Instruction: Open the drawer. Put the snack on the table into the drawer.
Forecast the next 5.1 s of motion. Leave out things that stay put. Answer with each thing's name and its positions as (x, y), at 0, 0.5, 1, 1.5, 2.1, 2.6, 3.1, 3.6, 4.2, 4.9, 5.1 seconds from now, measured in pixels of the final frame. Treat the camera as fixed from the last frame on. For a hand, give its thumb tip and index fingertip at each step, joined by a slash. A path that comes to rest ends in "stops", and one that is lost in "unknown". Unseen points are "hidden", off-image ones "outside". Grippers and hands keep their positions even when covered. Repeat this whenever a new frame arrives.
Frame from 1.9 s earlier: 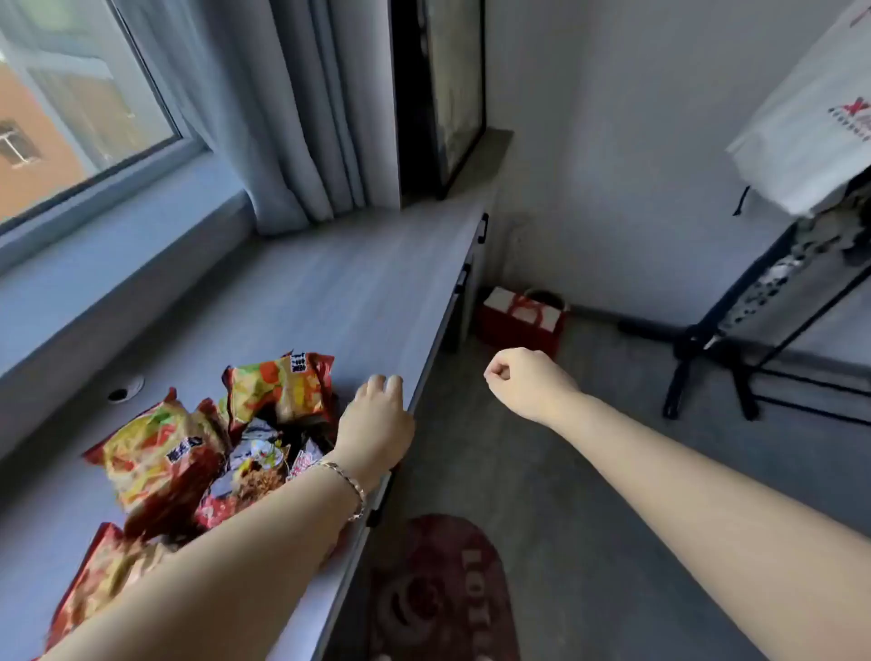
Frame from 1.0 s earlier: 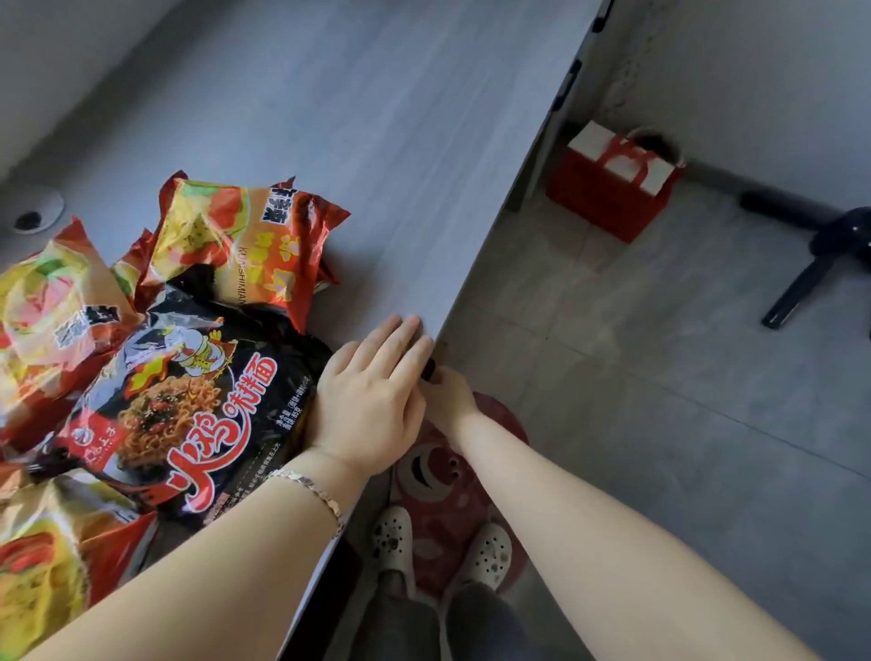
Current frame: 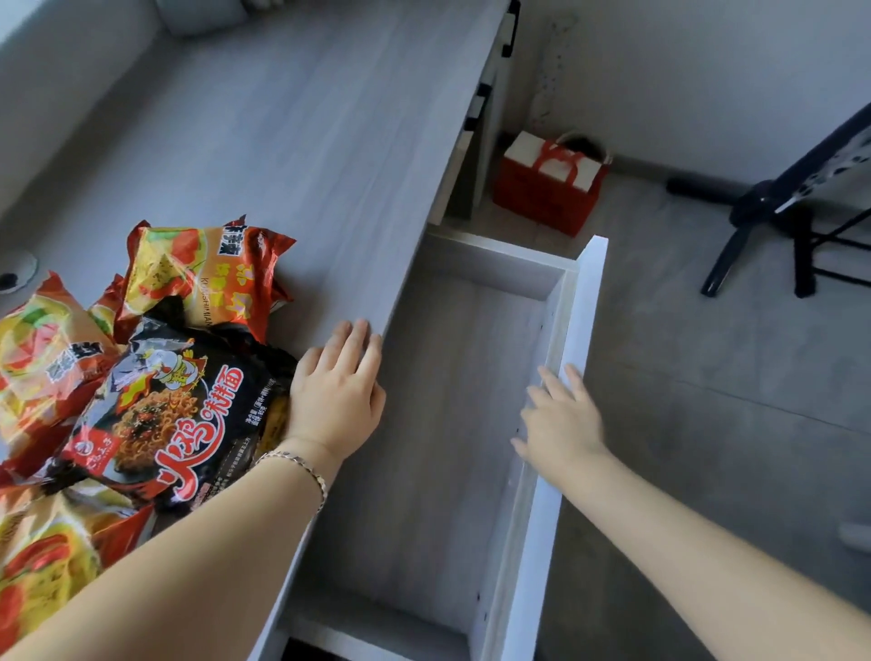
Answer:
grey wooden drawer: (442, 457) (502, 471) (526, 455) stops
black noodle packet: (170, 416) (170, 416) (170, 416) (128, 443) (435, 355) (547, 393) (547, 402) (516, 405) stops
orange noodle packet: (44, 361) (44, 361) (44, 361) (17, 351) (16, 308) (468, 375) (468, 373) (454, 363) stops
orange noodle packet: (276, 416) (276, 416) (276, 416) (276, 416) (276, 416) (276, 416) (276, 416) (225, 426) (320, 391) (560, 404) (564, 407)
orange noodle packet: (54, 559) (54, 559) (54, 559) (54, 559) (54, 559) (54, 559) (54, 559) (69, 608) (161, 512) (479, 409) (475, 402)
left hand: (362, 388)/(364, 355) (356, 409)/(358, 367) (247, 329)/(252, 275) (83, 407)/(68, 343) outside (437, 399)/(453, 380) (453, 403)/(469, 397) (209, 461)/(79, 400) (233, 462)/(179, 405) (524, 367)/(454, 354) (502, 367)/(464, 336)
right hand: (510, 428)/(526, 405) (662, 470)/(648, 447) (415, 375)/(420, 358) (166, 419)/(264, 389) (469, 344)/(487, 340) (560, 395)/(569, 416) (548, 414)/(538, 404) (210, 476)/(231, 364) (293, 446)/(324, 341) (571, 396)/(579, 393) (564, 402)/(567, 388)

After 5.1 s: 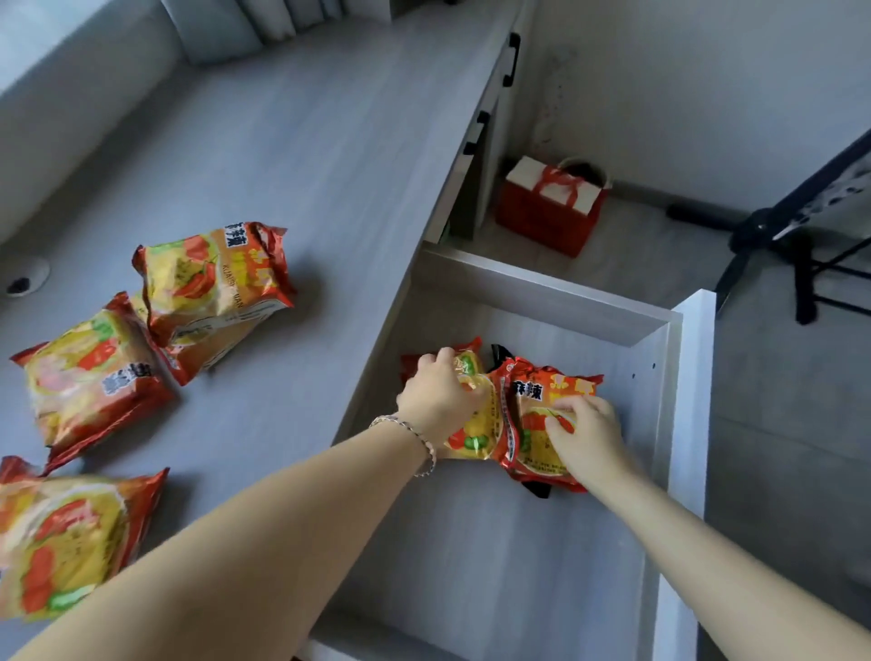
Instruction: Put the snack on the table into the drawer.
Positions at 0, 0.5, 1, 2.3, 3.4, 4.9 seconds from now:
orange noodle packet: (547, 423) (532, 477) stops
orange noodle packet: (460, 416) (405, 447) stops
orange noodle packet: (93, 379) (55, 376) (105, 352) (431, 403) (420, 404) (420, 404)
orange noodle packet: (214, 277) (201, 271) (217, 269) (533, 410) (427, 430) (427, 430)
orange noodle packet: (204, 343) (204, 343) (204, 343) (204, 343) (449, 359) (499, 427)
orange noodle packet: (71, 541) (71, 541) (71, 541) (71, 541) (179, 516) (367, 582)
left hand: (487, 382)/(451, 350) (134, 314)/(83, 281) (160, 370)/(68, 345) (405, 386)/(401, 377) (201, 390)/(207, 411) (389, 558)/(394, 512)
right hand: (547, 417)/(551, 404) (236, 311)/(234, 273) (232, 312)/(228, 250) (473, 390)/(458, 387) (513, 364)/(508, 365) (417, 550)/(416, 535)

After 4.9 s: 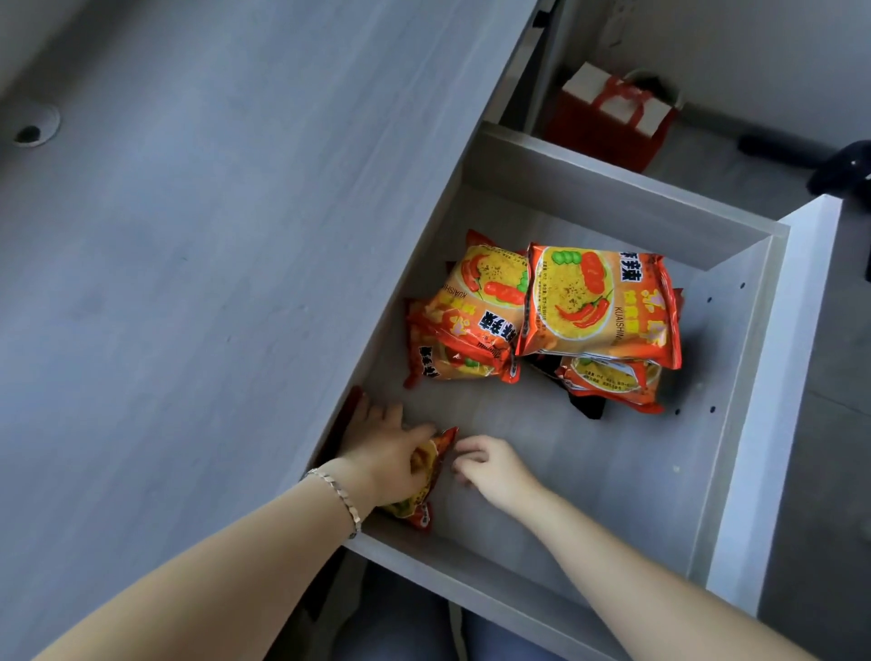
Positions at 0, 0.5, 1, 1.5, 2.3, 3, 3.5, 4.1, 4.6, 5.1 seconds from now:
orange noodle packet: (479, 303) (479, 303) (464, 267) (474, 273) (444, 434) (404, 471) (400, 469) (404, 443) stops
orange noodle packet: (599, 304) (599, 304) (599, 304) (599, 304) (599, 304) (599, 304) (603, 317) (534, 432) (507, 508) (491, 512)
left hand: (426, 461)/(432, 420) (412, 362)/(409, 345) (454, 311)/(460, 322) (447, 281)/(441, 284) (405, 393)/(427, 317) (376, 470)/(411, 409) (396, 436)/(405, 418) (514, 466)/(527, 410) (471, 443)/(487, 429) (460, 442)/(464, 427)
right hand: (454, 458)/(451, 445) (484, 348)/(472, 364) (481, 377)/(478, 375) (516, 338)/(499, 336) (475, 451)/(481, 404) (422, 481)/(433, 419) (569, 385)/(561, 249) (507, 395)/(598, 352) (537, 464)/(538, 468) (517, 442)/(513, 437)

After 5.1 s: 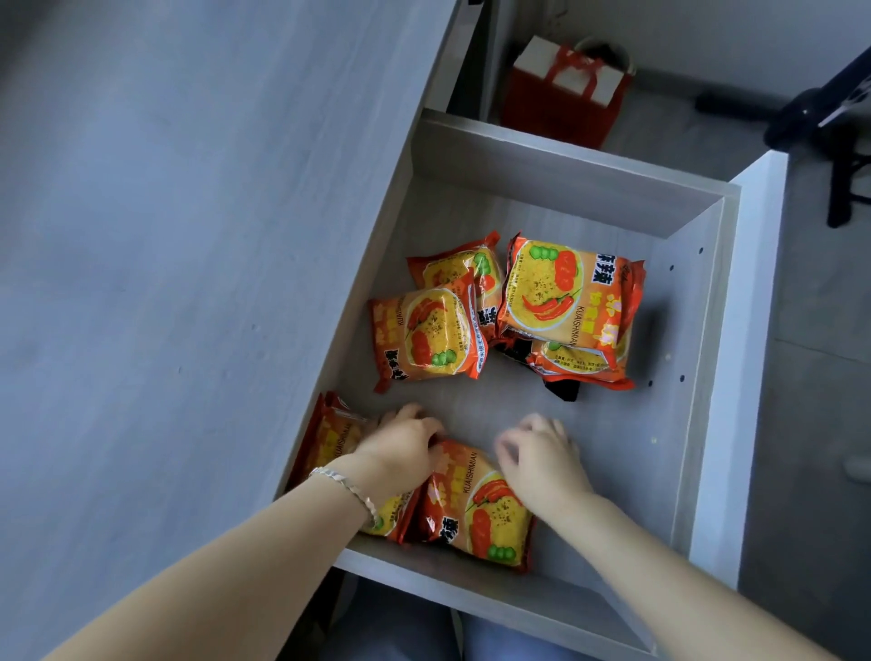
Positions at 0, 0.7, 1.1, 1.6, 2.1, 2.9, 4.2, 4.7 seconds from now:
orange noodle packet: (460, 277) (460, 277) (460, 277) (460, 277) (460, 277) (460, 277) (513, 262) (472, 329)
orange noodle packet: (426, 334) (476, 386) (492, 507) (488, 524) (495, 516) stops
orange noodle packet: (568, 293) (568, 293) (568, 293) (568, 293) (565, 289) (456, 352) (401, 379) (361, 363)
left hand: (439, 440)/(443, 424) (451, 349)/(406, 316) (484, 479)/(482, 431) (469, 528)/(474, 440) (438, 386)/(441, 374) (415, 337)/(448, 297) (442, 394)/(436, 351) (495, 338)/(468, 286)
right hand: (496, 433)/(493, 428) (522, 406)/(526, 381) (529, 518)/(526, 451) (502, 478)/(498, 456) (533, 341)/(566, 240) (464, 377)/(474, 344) (552, 249)/(563, 245) (479, 269)/(475, 243)

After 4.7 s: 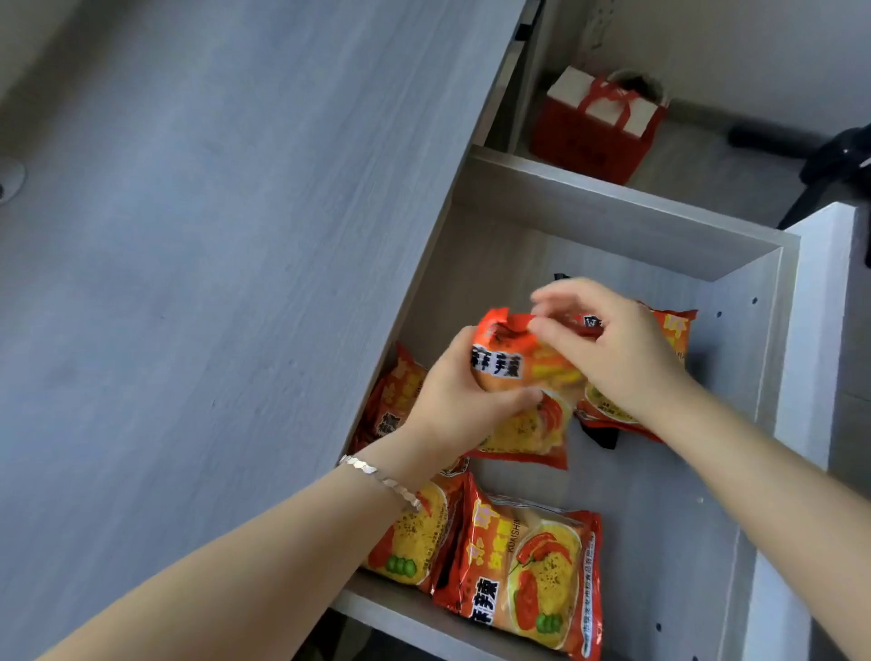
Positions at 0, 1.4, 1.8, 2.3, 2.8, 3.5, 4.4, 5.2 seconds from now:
black noodle packet: (595, 423) (595, 423) (595, 423) (595, 423) (595, 423) (595, 423) (567, 300) (486, 327)
orange noodle packet: (524, 386) (437, 419) (437, 422) (431, 420) (431, 421) (434, 417) (425, 418) (425, 418)
orange noodle packet: (640, 368) (640, 368) (619, 346) (563, 395) (543, 408) (536, 453) (538, 462) (538, 462)
left hand: (540, 388)/(513, 332) (463, 461)/(466, 375) (472, 458)/(467, 378) (470, 456)/(455, 378) (472, 455)/(459, 377) (470, 456)/(457, 376) (415, 270)/(421, 221) (419, 281)/(418, 238)
right hand: (529, 317)/(525, 290) (472, 385)/(490, 389) (569, 325)/(637, 284) (611, 400)/(612, 346) (514, 398)/(537, 383) (501, 419)/(514, 406) (551, 305)/(606, 293) (461, 323)/(441, 289)

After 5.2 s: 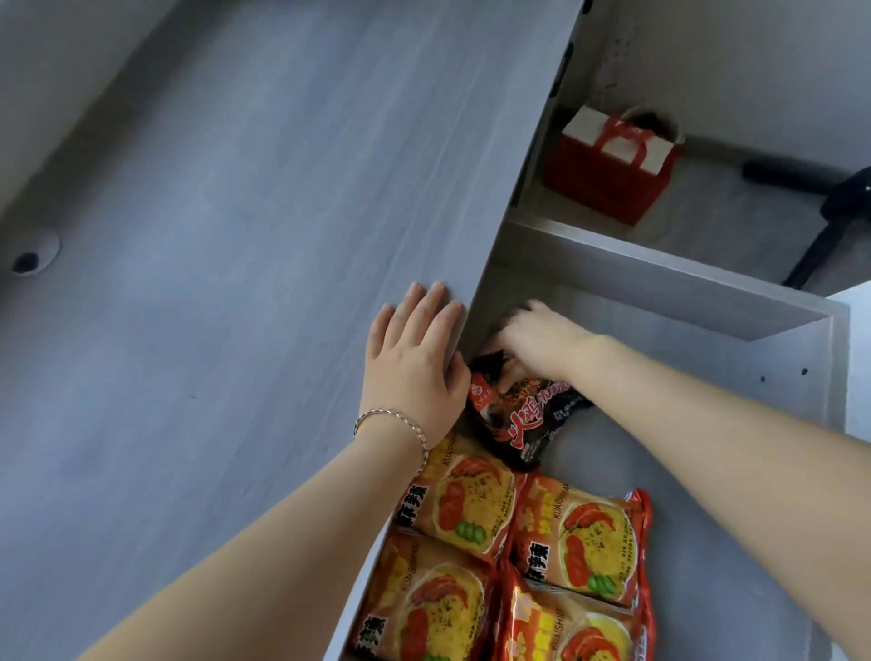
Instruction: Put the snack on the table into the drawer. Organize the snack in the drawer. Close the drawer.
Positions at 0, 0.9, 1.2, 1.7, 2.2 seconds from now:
grey wooden drawer: (640, 477) (640, 477) (640, 477) (610, 520) (508, 491)
black noodle packet: (524, 402) (494, 388) (501, 383) (501, 383) hidden
left hand: (456, 357)/(454, 310) (454, 357)/(452, 310) (457, 350)/(454, 297) (447, 373)/(447, 319) (429, 376)/(425, 327)
right hand: (494, 389)/(471, 350) (490, 405)/(526, 373) (568, 415)/(580, 393) (868, 543)/outside (646, 465)/(615, 395)

